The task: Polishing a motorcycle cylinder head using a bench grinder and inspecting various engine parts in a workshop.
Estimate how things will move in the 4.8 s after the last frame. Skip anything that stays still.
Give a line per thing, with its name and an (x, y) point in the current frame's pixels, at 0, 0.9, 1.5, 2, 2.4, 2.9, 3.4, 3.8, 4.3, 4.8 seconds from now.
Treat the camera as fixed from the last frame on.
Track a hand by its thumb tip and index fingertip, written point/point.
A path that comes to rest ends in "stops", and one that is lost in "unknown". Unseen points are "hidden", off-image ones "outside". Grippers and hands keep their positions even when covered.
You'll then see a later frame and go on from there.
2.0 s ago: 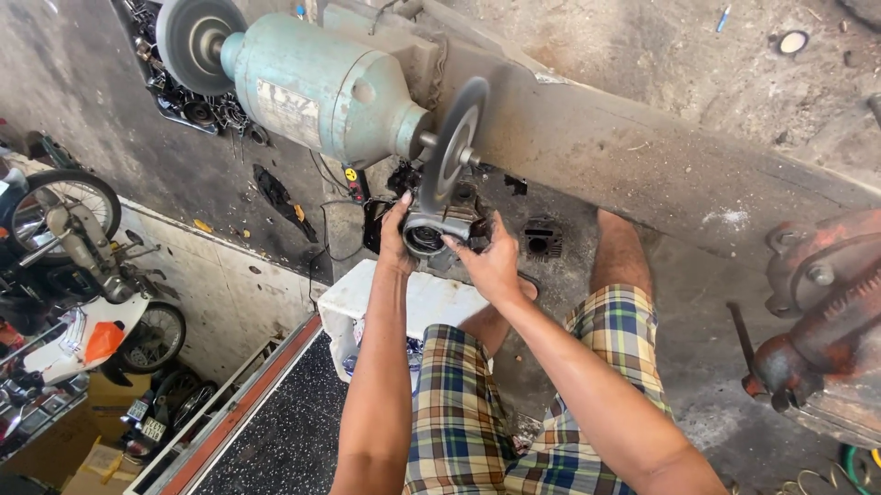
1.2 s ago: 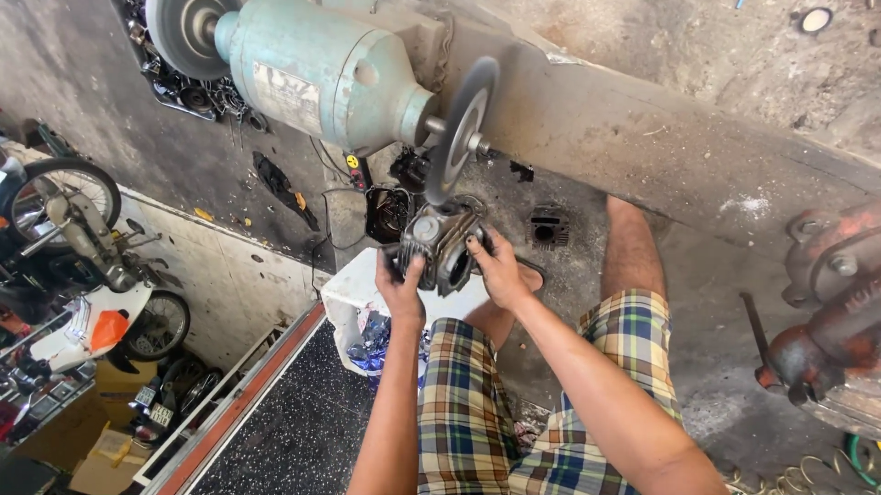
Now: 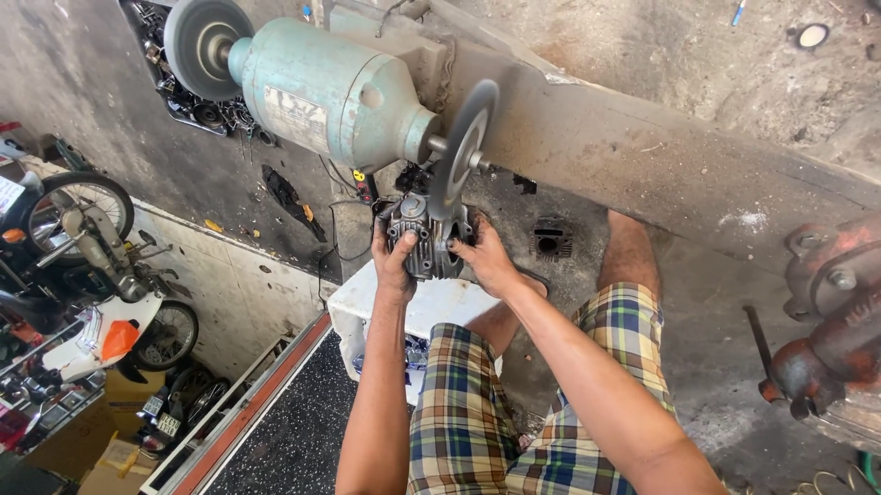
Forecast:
finned metal motorcycle cylinder head: (428, 237) (434, 241) (449, 241) (461, 247) (473, 239) (476, 249) (472, 273) (473, 258) (463, 245) (459, 245)
left hand: (415, 234)/(397, 207) (417, 238)/(403, 218) (436, 237)/(411, 219) (460, 263)/(418, 215) (471, 265)/(429, 217) (481, 280)/(433, 228) (485, 326)/(426, 244) (475, 301)/(452, 237) (452, 253)/(439, 209) (450, 256)/(438, 214)
right hand: (450, 240)/(457, 223) (439, 241)/(449, 230) (464, 253)/(475, 233) (467, 275)/(486, 230) (480, 263)/(499, 224) (494, 284)/(506, 237) (498, 285)/(504, 231) (508, 273)/(520, 214) (468, 251)/(493, 220) (472, 247)/(489, 221)

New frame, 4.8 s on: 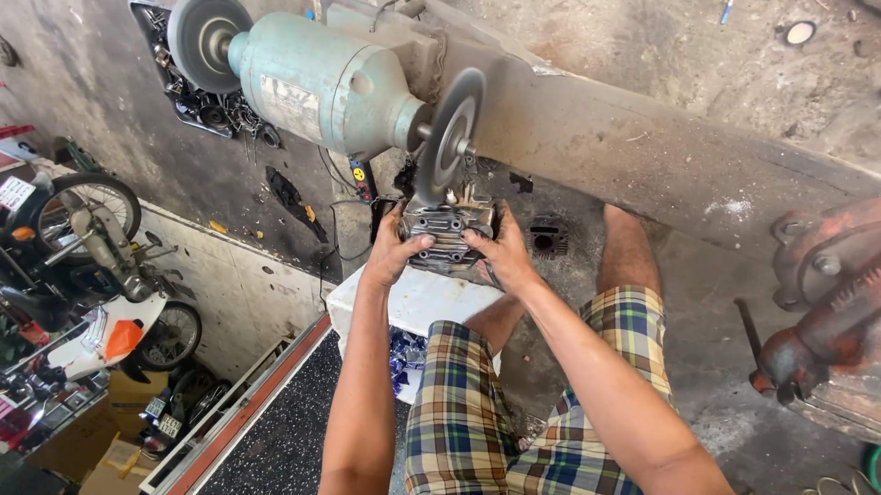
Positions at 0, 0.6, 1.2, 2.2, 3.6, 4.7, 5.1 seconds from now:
finned metal motorcycle cylinder head: (449, 234) (444, 240) (439, 254) (442, 232) (447, 220) (437, 250) (444, 241)
left hand: (441, 246)/(430, 206) (440, 262)/(425, 213) (436, 306)/(415, 223) (411, 220)/(424, 208) (420, 171)/(443, 191) (401, 218)/(418, 239) (405, 221)/(424, 224)
right hand: (459, 234)/(477, 210) (454, 250)/(476, 206) (457, 272)/(457, 229) (443, 234)/(465, 215) (456, 240)/(478, 223) (447, 279)/(462, 242) (461, 265)/(482, 228)

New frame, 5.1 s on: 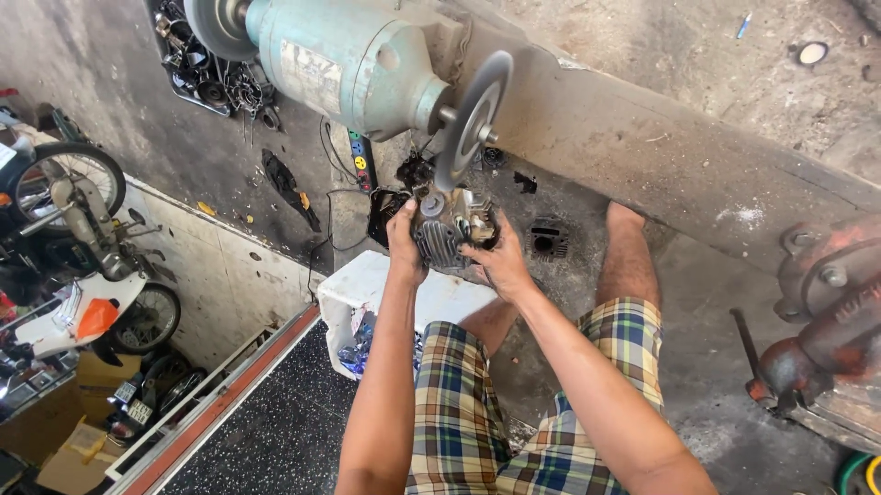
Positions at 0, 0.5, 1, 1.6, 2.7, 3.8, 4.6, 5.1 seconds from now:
finned metal motorcycle cylinder head: (452, 228) (452, 217) (451, 216) (457, 226) (465, 229) (472, 220) (448, 223) (451, 222)
left hand: (414, 204)/(432, 209) (417, 176)/(431, 192) (416, 181)/(430, 192) (432, 201)/(440, 197) (435, 212)/(445, 196) (433, 207)/(448, 216) (407, 195)/(421, 204) (414, 184)/(421, 197)
right hand: (467, 254)/(490, 219) (460, 216)/(476, 207) (446, 224)/(464, 204) (460, 250)/(478, 215) (459, 264)/(489, 219) (481, 244)/(504, 220) (460, 219)/(463, 213) (478, 226)/(475, 227)

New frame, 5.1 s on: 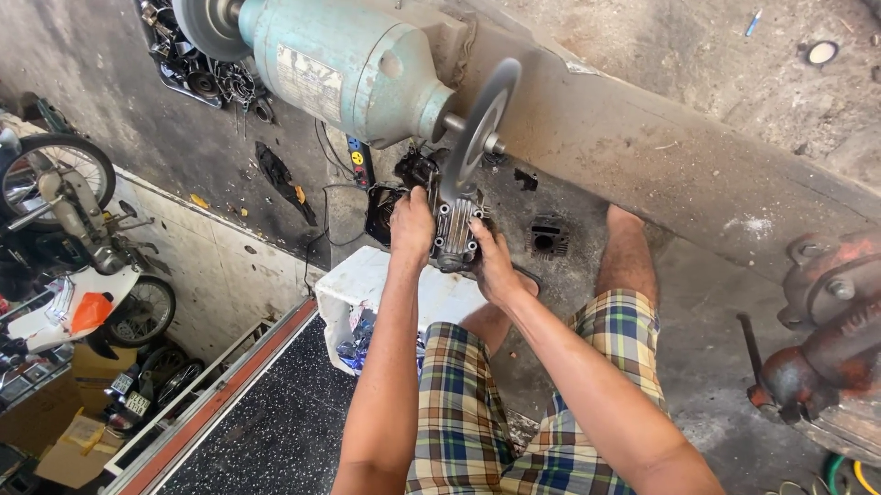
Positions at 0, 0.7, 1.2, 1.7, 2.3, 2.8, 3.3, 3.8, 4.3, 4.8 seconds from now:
finned metal motorcycle cylinder head: (454, 227) (450, 232) (453, 226) (462, 225) (481, 223) (483, 217) (453, 234) (443, 234) (457, 236) (457, 255)
left hand: (417, 190)/(423, 201) (407, 215)/(420, 209) (409, 213)/(418, 207) (420, 197)/(428, 199) (453, 200)/(472, 201) (449, 194)/(466, 204) (420, 194)/(433, 194) (413, 213)/(397, 221) (432, 211)/(413, 224) (474, 299)/(424, 249)
right hand: (481, 231)/(477, 230) (450, 242)/(467, 213) (461, 231)/(476, 209) (484, 236)/(495, 227) (476, 251)/(511, 218) (464, 237)/(499, 215) (442, 256)/(464, 229) (468, 243)/(459, 232) (475, 248)/(473, 228) (477, 312)/(467, 259)

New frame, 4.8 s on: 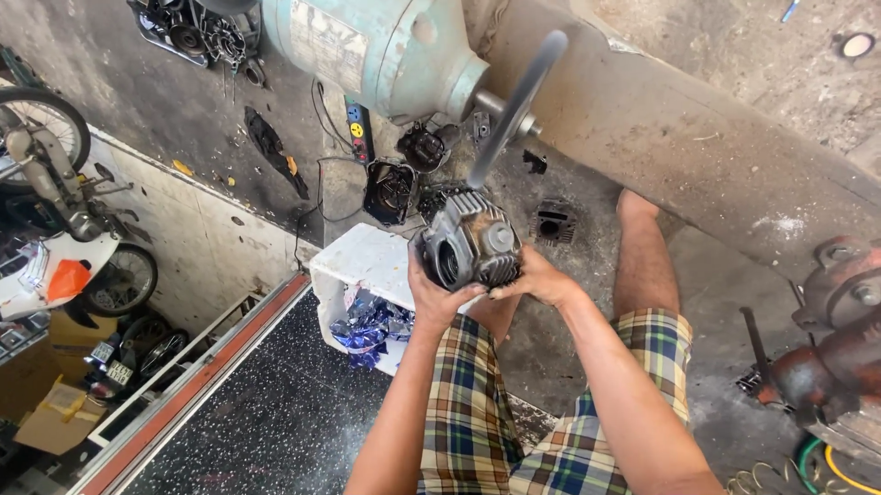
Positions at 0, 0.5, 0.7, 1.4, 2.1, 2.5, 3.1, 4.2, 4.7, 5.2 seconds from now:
finned metal motorcycle cylinder head: (469, 242) (481, 256) (482, 254) (501, 210) (499, 212) (493, 223) (500, 222) (481, 221) (456, 218) (468, 220)
left hand: (488, 290)/(435, 235) (494, 292)/(481, 260) (500, 312)/(474, 263) (449, 182)/(471, 188) (454, 173)/(462, 181) (455, 190)/(465, 185) (459, 182)/(473, 181) (410, 213)/(422, 212) (428, 204)/(445, 204) (427, 203)/(446, 204)
right hand: (486, 301)/(478, 246) (497, 275)/(505, 213) (506, 285)/(524, 216) (497, 246)/(527, 205) (492, 250)/(525, 211) (487, 266)/(534, 217) (466, 271)/(560, 249) (446, 258)/(525, 235) (441, 266)/(497, 225) (462, 269)/(527, 211)

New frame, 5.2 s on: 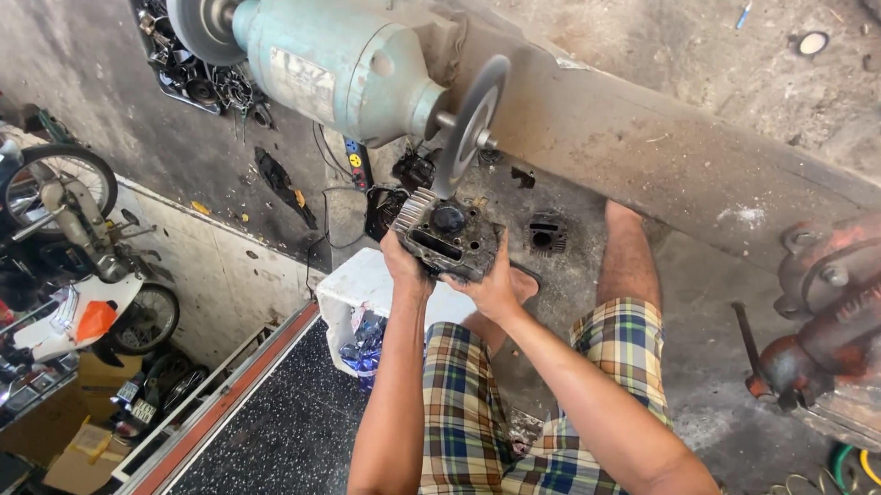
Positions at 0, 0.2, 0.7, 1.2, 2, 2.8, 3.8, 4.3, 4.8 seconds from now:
finned metal motorcycle cylinder head: (447, 235) (454, 237) (426, 227) (445, 220) (436, 219) (457, 228) (440, 229) (449, 238) (425, 227)
left hand: (406, 221)/(423, 221) (409, 222)/(426, 223) (382, 225)/(401, 225) (393, 214)/(407, 211) (390, 217)/(407, 219) (420, 233)/(425, 213) (423, 238)/(408, 215) (434, 248)/(419, 217) (440, 248)/(404, 223)
right hand: (448, 282)/(506, 224) (459, 286)/(514, 233) (443, 257)/(463, 208) (450, 247)/(460, 224) (440, 252)/(458, 211) (463, 266)/(484, 215) (481, 225)/(458, 219) (472, 248)/(492, 226) (455, 220)/(437, 219)

